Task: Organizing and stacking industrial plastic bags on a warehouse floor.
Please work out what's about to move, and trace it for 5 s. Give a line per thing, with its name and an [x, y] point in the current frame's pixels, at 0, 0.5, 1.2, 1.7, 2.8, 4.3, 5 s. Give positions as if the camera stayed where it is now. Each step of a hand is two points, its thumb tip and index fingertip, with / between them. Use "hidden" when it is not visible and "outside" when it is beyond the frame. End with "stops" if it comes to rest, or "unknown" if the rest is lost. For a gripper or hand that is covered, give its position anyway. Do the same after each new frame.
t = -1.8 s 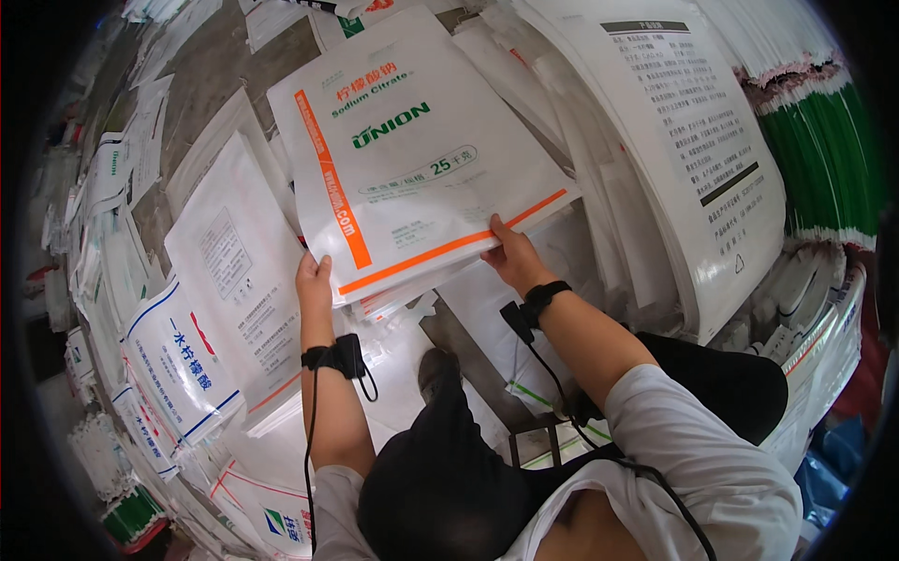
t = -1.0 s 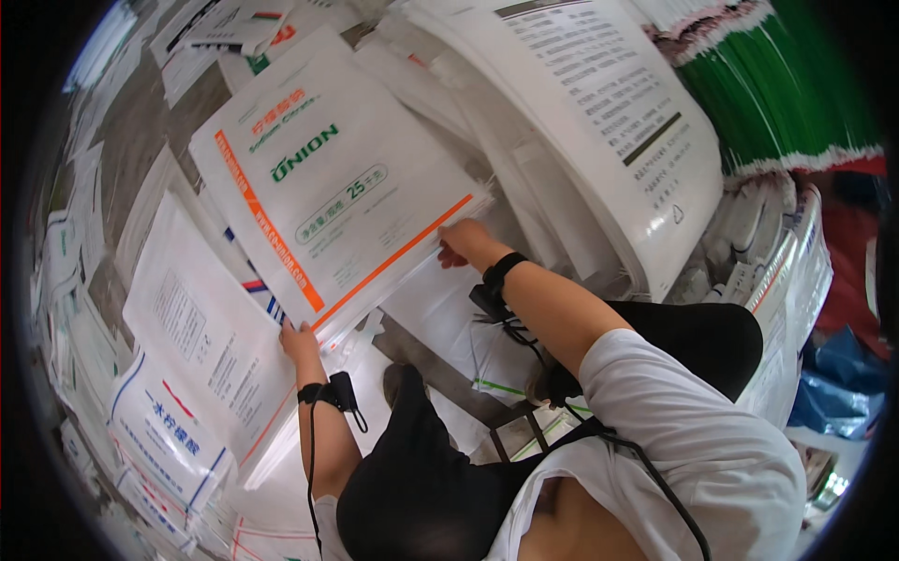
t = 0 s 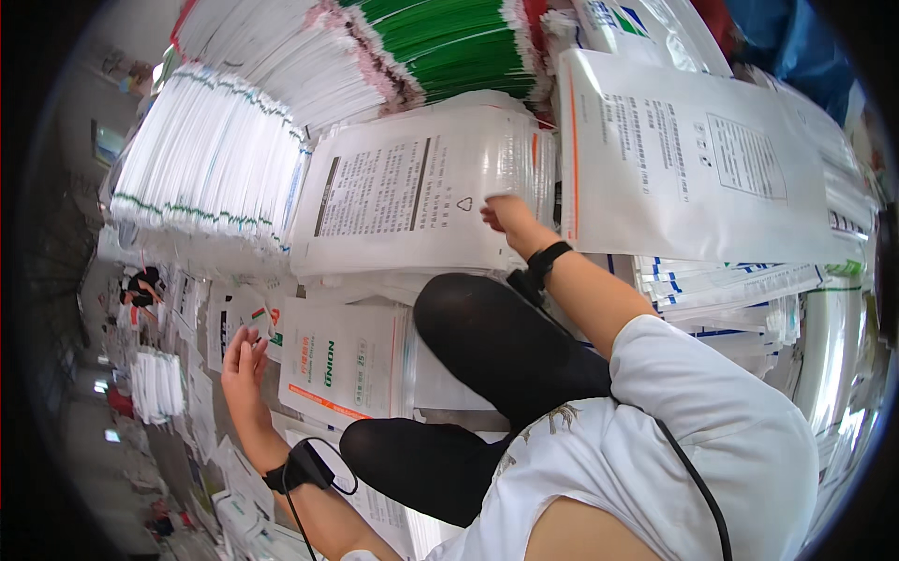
bunch of white bags with black text: [407, 189] [407, 189] [398, 199] [402, 204] [401, 203] [398, 195] [360, 185]
left hand: [246, 343]/[247, 330] [412, 210]/[411, 205] [445, 226]/[438, 219] [436, 230]/[437, 207] [436, 228]/[431, 221] [434, 229]/[412, 211] [302, 213]/[292, 195]
right hand: [485, 202]/[480, 203] [504, 247]/[514, 238] [464, 244]/[462, 232] [513, 242]/[525, 231] [507, 235]/[521, 228] [452, 259]/[452, 237] [472, 263]/[465, 263]

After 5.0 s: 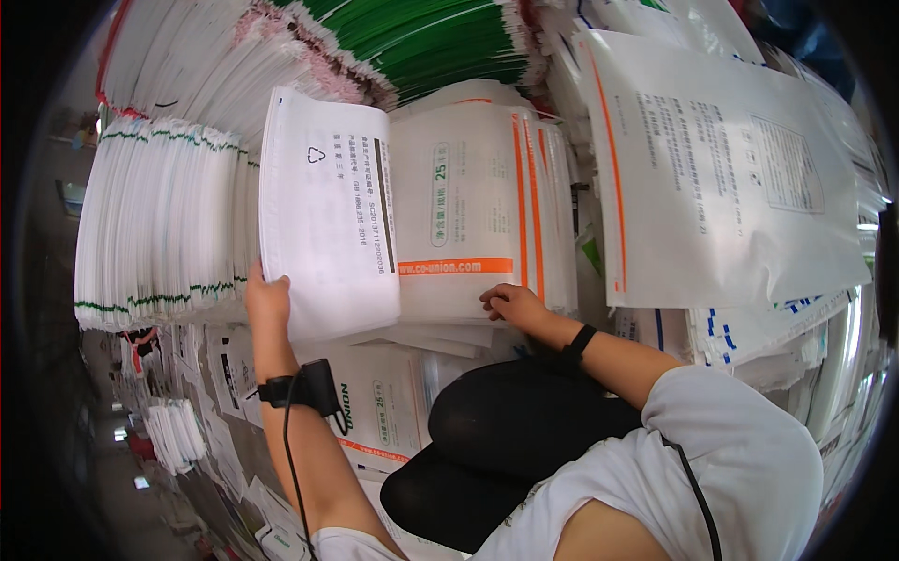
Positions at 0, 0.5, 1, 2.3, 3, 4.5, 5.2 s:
bunch of white bags with black text: [337, 210] [314, 227] [326, 218] [378, 203] hidden hidden hidden
left hand: [277, 283]/[260, 261] [252, 278]/[225, 262] [296, 360]/[289, 346] [439, 365]/[389, 319] [606, 115]/outside [263, 288]/[262, 242] [457, 273]/[454, 263]
right hand: [491, 303]/[481, 302] [399, 290]/[402, 283] [344, 280]/[361, 265] [419, 237]/[411, 207] unknown

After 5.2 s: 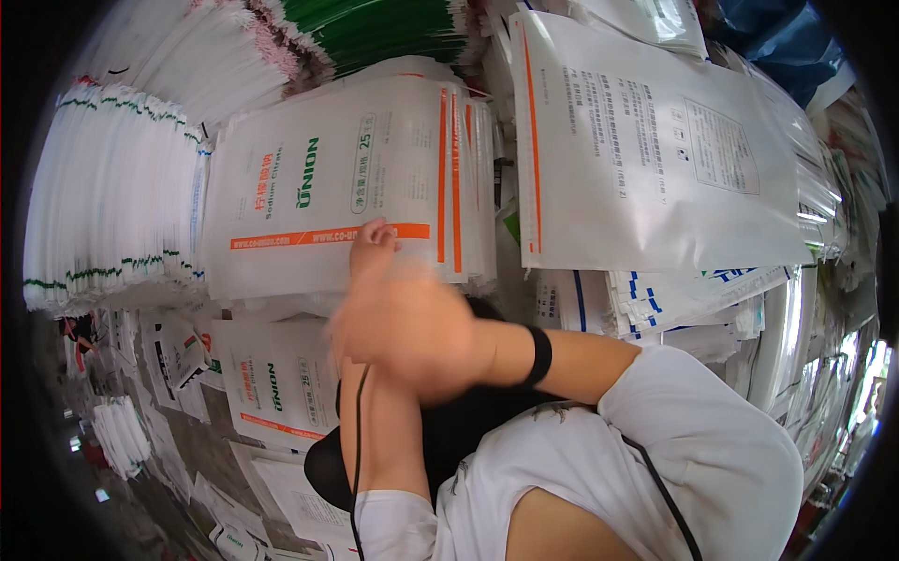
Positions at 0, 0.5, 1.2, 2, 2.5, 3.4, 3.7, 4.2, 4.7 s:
left hand: [384, 231]/[382, 223] [417, 236]/[408, 226] [401, 230]/[402, 197] [423, 224]/[407, 217] [401, 228]/[405, 197] [413, 226]/[414, 205] [444, 213]/[426, 215] [406, 224]/[397, 198] [437, 210]/[423, 208]
right hand: [391, 344]/[367, 331] [452, 238]/[458, 235] [463, 242]/[468, 234] [428, 257]/[427, 245] [468, 237]/[475, 231] [466, 237]/[473, 230] [434, 248]/[435, 246] [479, 237]/[489, 229] [438, 235]/[441, 216]

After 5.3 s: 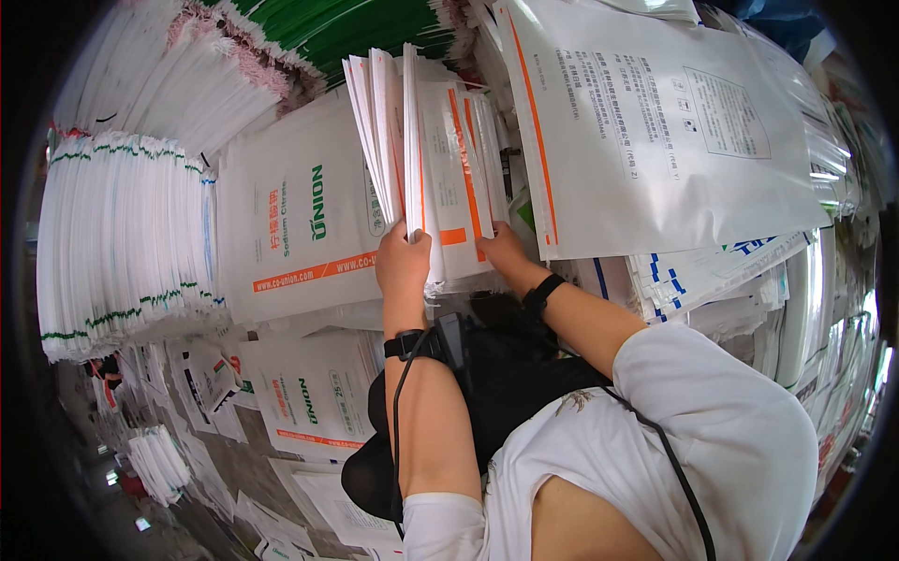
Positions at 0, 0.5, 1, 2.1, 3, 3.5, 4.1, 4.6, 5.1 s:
bunch of white UNION bags with orange stripes: [340, 198] [339, 196] [327, 206] [390, 193] [395, 187] [383, 196] [231, 415] [345, 555] [415, 541]
left hand: [420, 232]/[410, 223] [429, 231]/[411, 220] [448, 234]/[437, 221] [334, 302]/[317, 306] [343, 289]/[340, 280] [331, 311]/[328, 306] [220, 438]/[221, 443] outside outside
right hand: [477, 239]/[484, 229] [442, 264]/[433, 250] [420, 161]/[442, 152] [535, 117]/[532, 94] [525, 130]/[529, 111] [515, 103]/[512, 83] unknown

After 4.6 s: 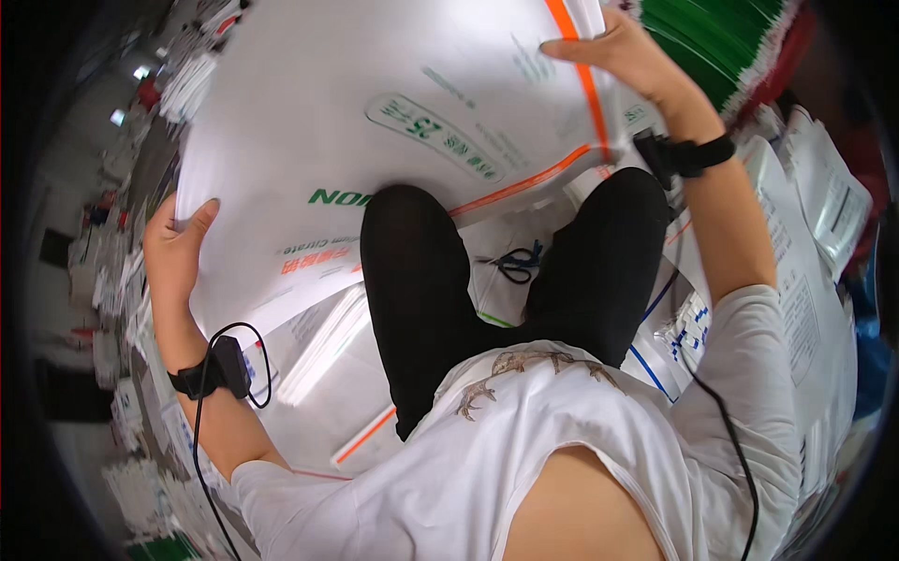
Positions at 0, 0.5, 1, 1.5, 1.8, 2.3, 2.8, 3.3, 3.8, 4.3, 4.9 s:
bunch of white UNION bags with orange stripes: [372, 154] [334, 283] [321, 287] [321, 279] [321, 296] [355, 219] [412, 210] [426, 203] [426, 197] [425, 213] [350, 247]
left hand: [209, 204]/[203, 195] [282, 329]/[260, 306] [287, 362]/[271, 348] [291, 368]/[280, 367] [292, 374]/[282, 371] [260, 300]/[252, 283] [427, 185]/[418, 148] [438, 176]/[432, 160] [446, 167]/[436, 156] [433, 180]/[428, 165] [325, 321]/[307, 296]
right hand: [550, 51]/[542, 27] [434, 203]/[430, 191] [419, 190]/[415, 175] [432, 187]/[424, 170] [437, 183]/[433, 169] [432, 170]/[432, 160] [438, 145]/[431, 153] [477, 125]/[465, 119] [460, 155]/[455, 138] [435, 193]/[437, 181] [437, 184]/[440, 177]

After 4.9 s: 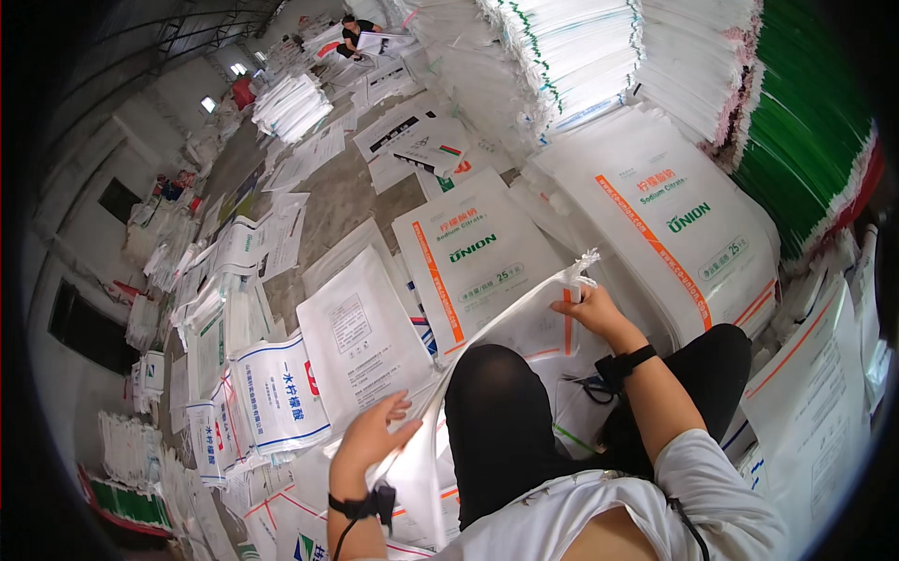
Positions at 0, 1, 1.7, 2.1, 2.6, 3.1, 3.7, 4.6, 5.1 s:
bunch of white UNION bags with orange stripes: [457, 358] [415, 284] [437, 362] [450, 376] [362, 399] [353, 407] [438, 389] [436, 387] [434, 251]
left hand: [420, 430]/[401, 395] [311, 236]/[306, 225] [338, 399]/[331, 391] [384, 459]/[381, 450] [292, 494]/[279, 488] [364, 481]/[351, 473] [372, 470]/[363, 465] [352, 449]/[340, 444] [385, 147]/[389, 130]
right hand: [553, 307]/[556, 297] [532, 298]/[532, 288] [568, 308]/[567, 297] [568, 318]/[569, 303] [328, 323]/[328, 289] [244, 358]/[262, 301] [542, 328]/[538, 311] [544, 319]/[551, 310] [546, 266]/[547, 267]

